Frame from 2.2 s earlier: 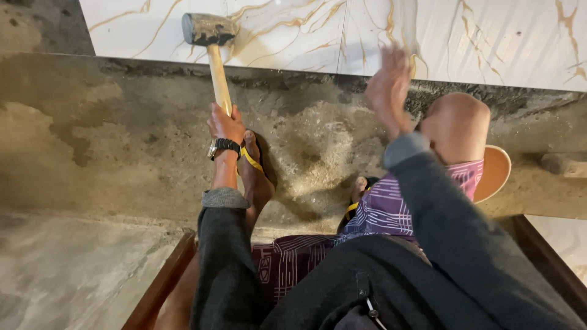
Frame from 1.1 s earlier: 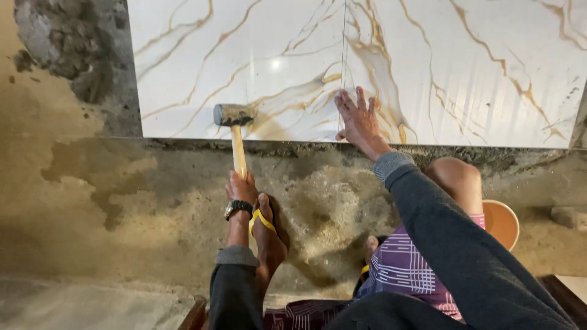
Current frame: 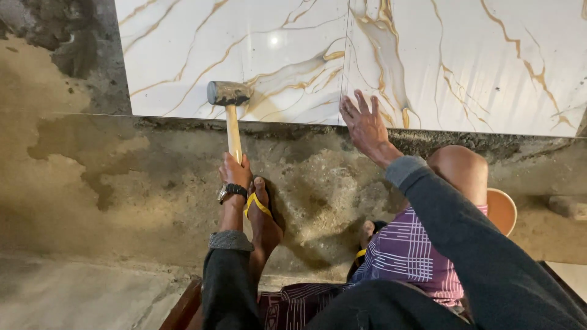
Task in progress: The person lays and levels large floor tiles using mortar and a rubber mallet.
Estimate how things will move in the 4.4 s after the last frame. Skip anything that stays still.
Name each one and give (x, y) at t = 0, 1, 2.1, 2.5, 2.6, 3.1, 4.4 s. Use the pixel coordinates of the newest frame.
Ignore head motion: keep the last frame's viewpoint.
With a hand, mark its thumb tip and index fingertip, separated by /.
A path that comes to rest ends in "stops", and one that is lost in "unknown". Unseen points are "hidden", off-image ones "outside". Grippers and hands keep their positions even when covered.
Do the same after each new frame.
right hand: (348, 125)/(340, 106) (345, 119)/(341, 101) (322, 114)/(325, 52) (319, 137)/(325, 93) (310, 160)/(305, 120) (316, 184)/(303, 142) (330, 113)/(339, 73)

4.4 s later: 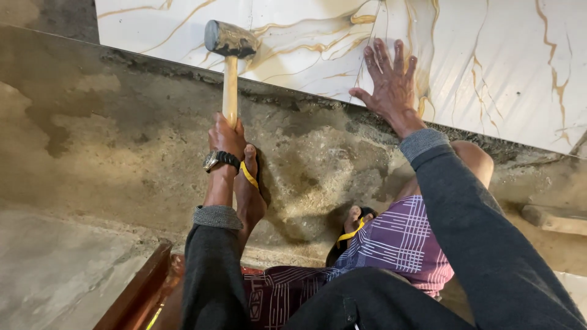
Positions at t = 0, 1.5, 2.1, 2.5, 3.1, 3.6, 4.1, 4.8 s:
rubber mallet with wooden handle: (231, 64) (245, 71) (241, 70) (242, 72) (243, 71) (239, 70) (217, 26) (224, 30)
left hand: (237, 120)/(226, 124) (246, 125)/(226, 117) (243, 124)/(225, 117) (244, 125)/(229, 121) (240, 122)/(220, 108) (239, 121)/(227, 119) (231, 84)/(220, 88) (237, 88)/(223, 93)
right hand: (349, 91)/(368, 45) (347, 115)/(360, 108) (360, 120)/(368, 121) (349, 123)/(359, 122) (294, 76)/(312, 18) (281, 25)/outside (284, 23)/outside (288, 39)/outside

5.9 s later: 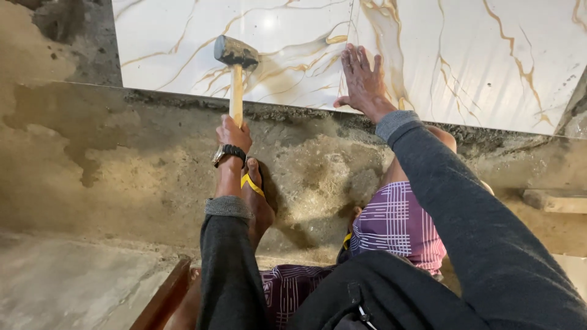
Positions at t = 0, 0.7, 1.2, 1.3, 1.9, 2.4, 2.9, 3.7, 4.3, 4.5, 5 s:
left hand: (243, 123)/(232, 126) (246, 128)/(230, 124) (246, 124)/(234, 128) (245, 125)/(233, 127) (244, 108)/(234, 113) (249, 112)/(239, 116) stops
right hand: (333, 108)/(344, 51) (336, 110)/(347, 56) (301, 74)/outside (301, 73)/outside (305, 72)/(301, 1) (308, 77)/(306, 6) (328, 93)/(329, 22) (337, 99)/(344, 26) outside outside outside

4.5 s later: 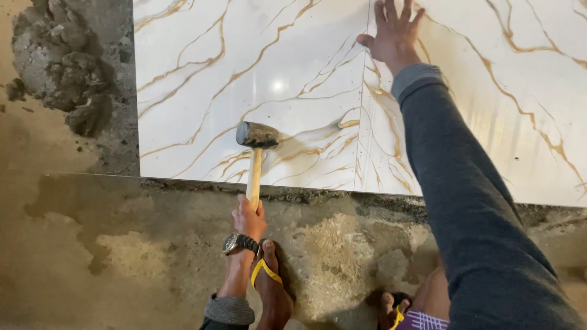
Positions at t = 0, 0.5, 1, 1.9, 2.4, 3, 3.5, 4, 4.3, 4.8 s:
rubber mallet with wooden handle: (256, 155) (258, 156) (263, 158) (260, 155) (260, 157) (257, 158) (256, 158) (257, 160) (257, 159) (229, 161)
left hand: (259, 201)/(247, 204) (261, 201)/(249, 204) (265, 202)/(250, 199) (267, 201)/(256, 202) (269, 199)/(260, 203) (267, 200)/(256, 206) (268, 201)/(257, 208) (268, 202)/(258, 209) (268, 202)/(257, 211) (257, 200)/(250, 206)
right hand: (355, 36)/(377, 1) (355, 46)/(371, 5) (318, 151)/(300, 87) (319, 154)/(305, 88) (323, 152)/(310, 85) (321, 156)/(311, 90) stops

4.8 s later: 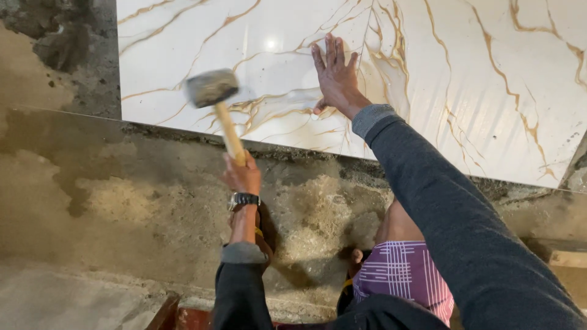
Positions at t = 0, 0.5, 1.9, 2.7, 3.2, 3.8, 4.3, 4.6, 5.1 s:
rubber mallet with wooden handle: (221, 110) (257, 116) (254, 113) (252, 113) (263, 122) (191, 270) outside (132, 298) (157, 151)
left hand: (248, 153)/(241, 159) (261, 161)/(250, 166) (258, 159)/(245, 161) (256, 161)/(237, 155) (262, 168)/(246, 163) (215, 322)/outside outside (167, 322)/(163, 320) (168, 183)/(176, 194)
right hand: (314, 116)/(315, 45) (317, 119)/(322, 51) (331, 164)/(342, 130) (316, 228)/(322, 196) (354, 184)/(356, 162) (385, 154)/(398, 129) (344, 181)/(372, 121) (274, 157)/(292, 90) (238, 134)/(250, 72)

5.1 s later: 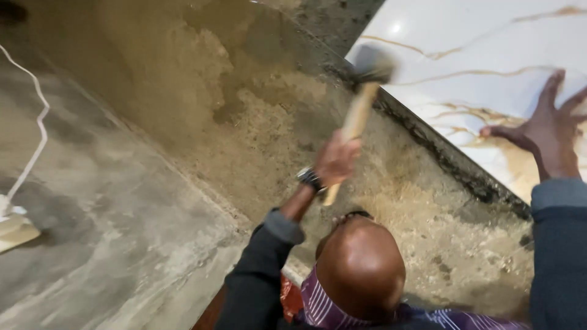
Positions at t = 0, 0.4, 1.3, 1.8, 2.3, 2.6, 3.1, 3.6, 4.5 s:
rubber mallet with wooden handle: (364, 96) (466, 38) (513, 29) (495, 28) (456, 63) (487, 27) (448, 46) (456, 62) (459, 65)
left hand: (351, 136)/(352, 151) (430, 98)/(421, 95) (461, 91)/(448, 92) (450, 85)/(439, 91) (429, 116)/(428, 96) (437, 96)/(432, 85) (425, 95)/(411, 94) (431, 95)/(421, 104) (432, 98)/(418, 96)

